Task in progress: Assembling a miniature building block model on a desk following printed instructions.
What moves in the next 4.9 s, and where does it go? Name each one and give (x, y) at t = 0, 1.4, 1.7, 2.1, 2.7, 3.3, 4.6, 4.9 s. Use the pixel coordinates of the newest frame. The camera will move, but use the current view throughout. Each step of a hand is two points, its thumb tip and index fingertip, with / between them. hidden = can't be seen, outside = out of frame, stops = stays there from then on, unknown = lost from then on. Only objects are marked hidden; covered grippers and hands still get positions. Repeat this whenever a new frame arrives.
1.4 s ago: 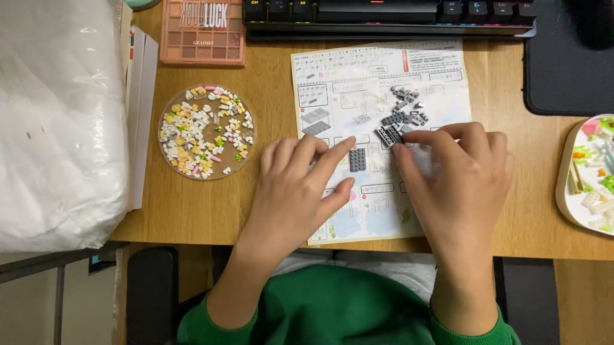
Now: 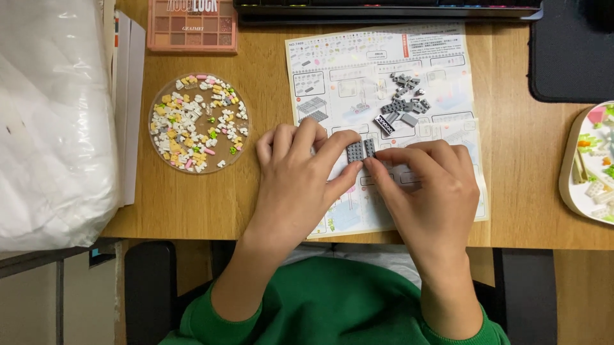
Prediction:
narrow gray studded plate: (384, 126) (383, 142) (369, 147) (375, 144) (370, 147) (370, 154) stops
narrow gray studded plate: (392, 107) (392, 107) (392, 107) (392, 107) (392, 107) (392, 107) (389, 147) (390, 154)
left hand: (358, 163)/(355, 140) (360, 169)/(348, 135) (360, 173)/(346, 136) (358, 172)/(341, 142) (352, 167)/(343, 142) (355, 168)/(343, 141) (361, 179)/(346, 135) (346, 181)/(333, 148)
right hand: (371, 158)/(380, 153) (396, 144)/(393, 135) (385, 163)/(378, 147) (385, 148)/(390, 139) (370, 164)/(380, 151) (371, 163)/(380, 151) (386, 152)/(392, 136) (399, 168)/(398, 143)

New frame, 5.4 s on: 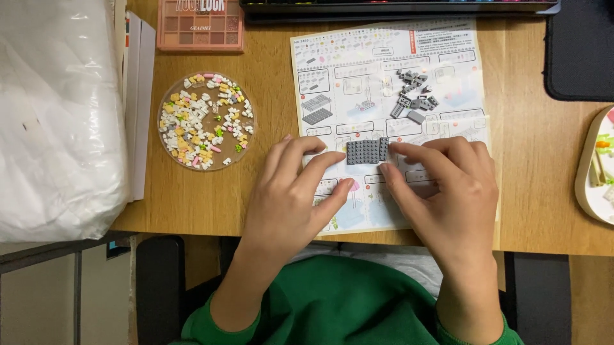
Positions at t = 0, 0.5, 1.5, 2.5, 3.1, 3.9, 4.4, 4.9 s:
left hand: (350, 180)/(339, 153) (349, 178)/(340, 155) (348, 179)/(341, 152) (347, 177)/(340, 152) (349, 183)/(331, 166) (352, 183)/(332, 160) (352, 186)/(332, 161) (350, 185)/(326, 172)
right hand: (387, 163)/(396, 146) (383, 166)/(391, 147) (379, 165)/(383, 134) (378, 166)/(379, 135) (391, 166)/(400, 129) (446, 109)/(442, 79) (437, 86)/(426, 63) (425, 75)/(421, 73)

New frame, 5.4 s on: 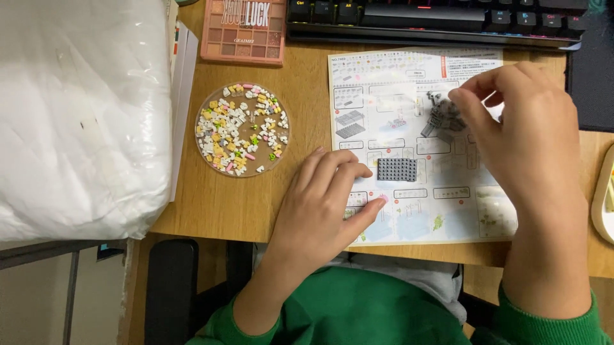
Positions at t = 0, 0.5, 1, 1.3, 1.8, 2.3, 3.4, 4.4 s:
tiny gray block: (451, 95) (384, 203) (386, 210) (391, 210) (387, 176) stops
left hand: (382, 198)/(365, 176) (380, 214)/(379, 200) (384, 215)/(381, 210) (388, 214)/(386, 207) (377, 191)/(380, 155) (376, 189)/(386, 164) (373, 195)/(386, 166) (375, 198)/(385, 162)
right hand: (460, 95)/(474, 101) (389, 203)/(390, 213) (393, 213)/(387, 208) (398, 208)/(396, 210) (399, 173)/(396, 171) (396, 170)/(395, 169) (465, 137)/(473, 124) (431, 140)/(434, 124)

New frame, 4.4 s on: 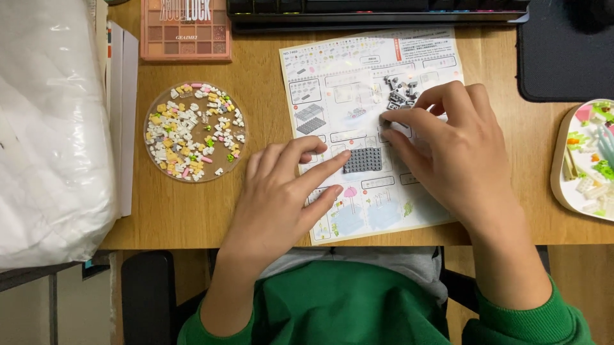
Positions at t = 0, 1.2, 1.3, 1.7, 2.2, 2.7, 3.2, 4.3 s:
smooth gray tile: (386, 122) (392, 143) (393, 143) (361, 167) (355, 167) (352, 170) (357, 167) (357, 167)
right hand: (389, 128)/(390, 112) (400, 146)/(402, 136) (401, 144)/(405, 135) (366, 168)/(365, 160) (364, 161)/(361, 159) (375, 182)/(365, 173) (388, 185)/(364, 167) (381, 167)/(387, 144)

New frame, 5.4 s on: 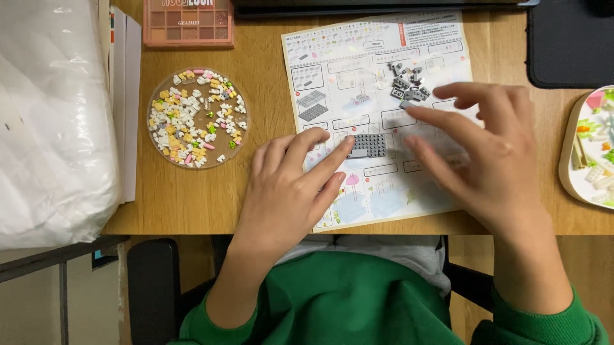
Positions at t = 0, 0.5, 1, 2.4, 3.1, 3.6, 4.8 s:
smooth gray tile: (406, 105) (405, 108) (408, 110) (375, 151) (371, 153) (369, 154) hidden
left hand: (340, 175)/(350, 140) (338, 175)/(348, 143) (340, 177)/(350, 141) (341, 175)/(349, 141) (341, 175)/(351, 142) (339, 176)/(349, 145) (375, 168)/(375, 158)
right hand: (410, 135)/(411, 107) (410, 118)/(414, 112) (411, 111)/(420, 104) (385, 152)/(388, 145) (383, 152)/(382, 149) (377, 170)/(380, 156) (446, 99)/(435, 80)

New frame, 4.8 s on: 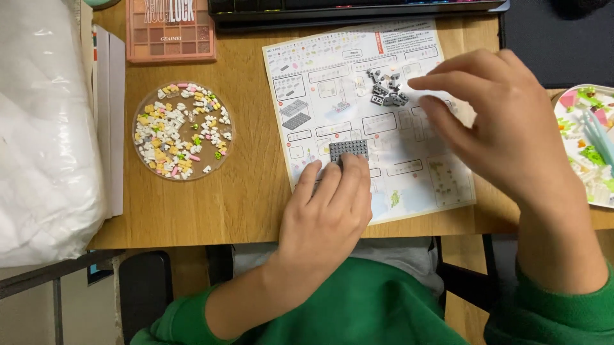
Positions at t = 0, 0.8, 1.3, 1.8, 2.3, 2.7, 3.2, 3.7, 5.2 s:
tiny gray block: hidden (372, 69) (367, 159) (364, 158) (363, 156) (362, 154) (364, 155) (363, 154) (374, 152)
left hand: (357, 170)/(357, 160) (362, 198)/(357, 156) (358, 201)/(353, 159) (359, 193)/(353, 156) (358, 196)/(354, 152) (357, 194)/(356, 153) (358, 193)/(357, 152) (358, 193)/(357, 153) (331, 149)/(335, 140)
right hand: (422, 101)/(411, 83) (384, 61)/(384, 58) (378, 162)/(377, 152) (375, 153)/(373, 149) (376, 150)/(371, 151) (368, 164)/(367, 156) (379, 168)/(372, 153) (378, 168)/(370, 155) (378, 60)/(382, 57)

